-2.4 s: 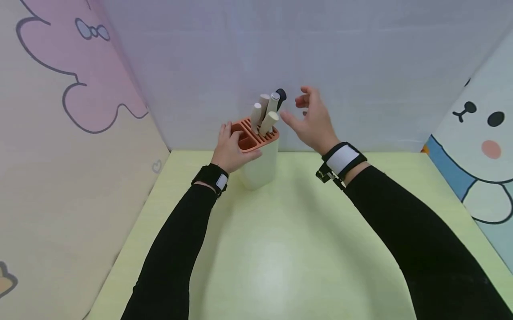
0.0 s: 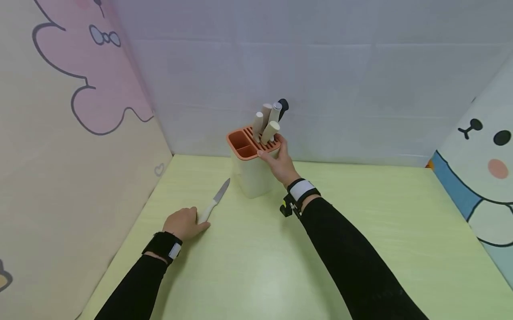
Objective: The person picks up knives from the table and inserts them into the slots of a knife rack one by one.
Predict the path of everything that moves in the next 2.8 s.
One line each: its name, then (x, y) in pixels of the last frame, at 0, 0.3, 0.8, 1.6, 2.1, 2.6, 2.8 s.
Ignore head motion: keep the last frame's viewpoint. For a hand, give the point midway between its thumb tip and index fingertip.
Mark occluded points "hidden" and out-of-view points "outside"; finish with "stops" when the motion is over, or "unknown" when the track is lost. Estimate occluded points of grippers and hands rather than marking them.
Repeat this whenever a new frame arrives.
small white-handled knife: hidden (215, 201) (207, 199) (191, 191) (188, 189) (180, 168) (178, 153)

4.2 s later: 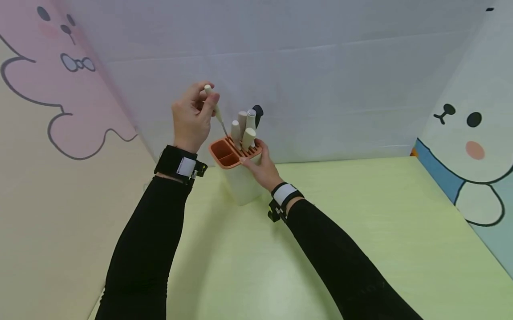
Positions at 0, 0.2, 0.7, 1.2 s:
small white-handled knife: hidden (220, 115) (227, 126) (226, 134)

